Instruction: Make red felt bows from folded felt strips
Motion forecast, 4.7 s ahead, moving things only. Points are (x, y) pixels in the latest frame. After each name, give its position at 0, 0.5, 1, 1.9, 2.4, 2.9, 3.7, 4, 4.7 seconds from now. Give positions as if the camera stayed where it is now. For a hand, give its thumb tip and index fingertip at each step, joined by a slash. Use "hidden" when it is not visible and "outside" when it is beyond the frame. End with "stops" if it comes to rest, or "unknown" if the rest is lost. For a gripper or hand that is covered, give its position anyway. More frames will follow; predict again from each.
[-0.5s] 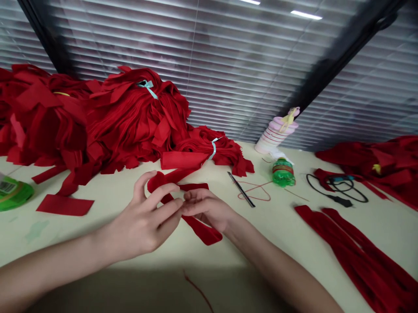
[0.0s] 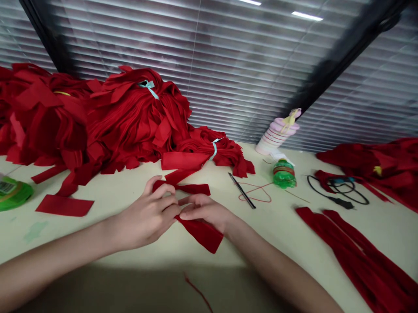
folded red felt strip: (180, 215) (169, 205) (171, 210) (184, 229) (187, 232) (186, 245) (186, 234) (181, 222) (186, 223)
short red thread: (200, 293) (200, 293) (189, 287) (182, 272) (177, 262) hidden hidden (189, 241) (191, 234)
left hand: (174, 214)/(177, 218) (168, 207)/(165, 212) (167, 210)/(165, 215) (180, 232)/(179, 238) (179, 232)/(182, 236) unknown
right hand: (179, 218)/(175, 206) (199, 231)/(193, 226) (193, 286)/(191, 298) (187, 237)/(181, 238) (185, 236)/(192, 259) (183, 246)/(181, 251) (181, 245)/(184, 239) (190, 245)/(188, 270) (205, 251)/(199, 272)

